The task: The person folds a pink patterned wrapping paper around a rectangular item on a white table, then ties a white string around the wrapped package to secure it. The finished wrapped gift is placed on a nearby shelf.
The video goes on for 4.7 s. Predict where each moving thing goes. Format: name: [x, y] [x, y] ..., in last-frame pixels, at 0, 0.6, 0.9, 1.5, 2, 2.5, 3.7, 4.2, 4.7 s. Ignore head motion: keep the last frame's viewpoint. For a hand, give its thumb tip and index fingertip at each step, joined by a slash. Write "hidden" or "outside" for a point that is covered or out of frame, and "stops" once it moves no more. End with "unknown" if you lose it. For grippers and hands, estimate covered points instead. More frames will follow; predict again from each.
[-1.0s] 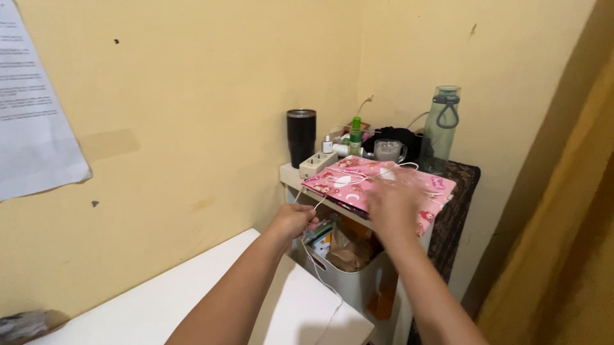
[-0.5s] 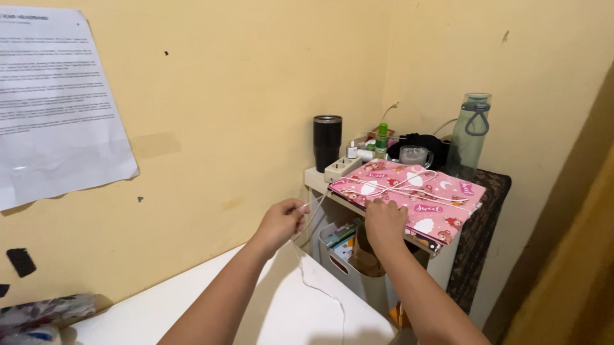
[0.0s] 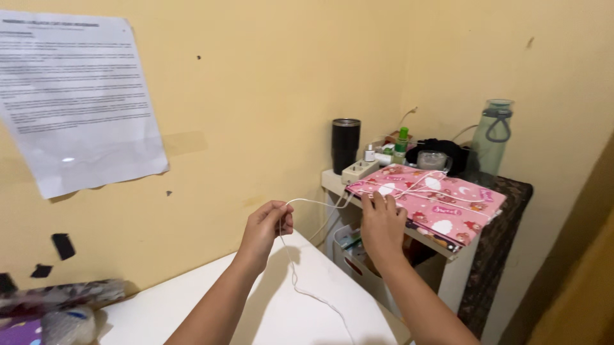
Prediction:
white string: [312, 201] [290, 212] [308, 213] [376, 205] [373, 198] [381, 189] [324, 175] [317, 175] [312, 193]
left hand: [283, 206]/[291, 213] [240, 214]/[250, 216] [244, 204]/[252, 211] [374, 221]/[362, 217] [374, 218]/[366, 216] [379, 207]/[372, 199] [279, 163]/[286, 169] [258, 170]/[265, 170] [248, 186]/[257, 186]
right hand: [369, 214]/[367, 197] [357, 215]/[354, 205] [380, 205]/[378, 197] [395, 200]/[390, 197] [396, 198]/[395, 198] [398, 193]/[397, 190] [409, 203]/[409, 201] [409, 202]/[403, 197] [386, 204]/[395, 197]

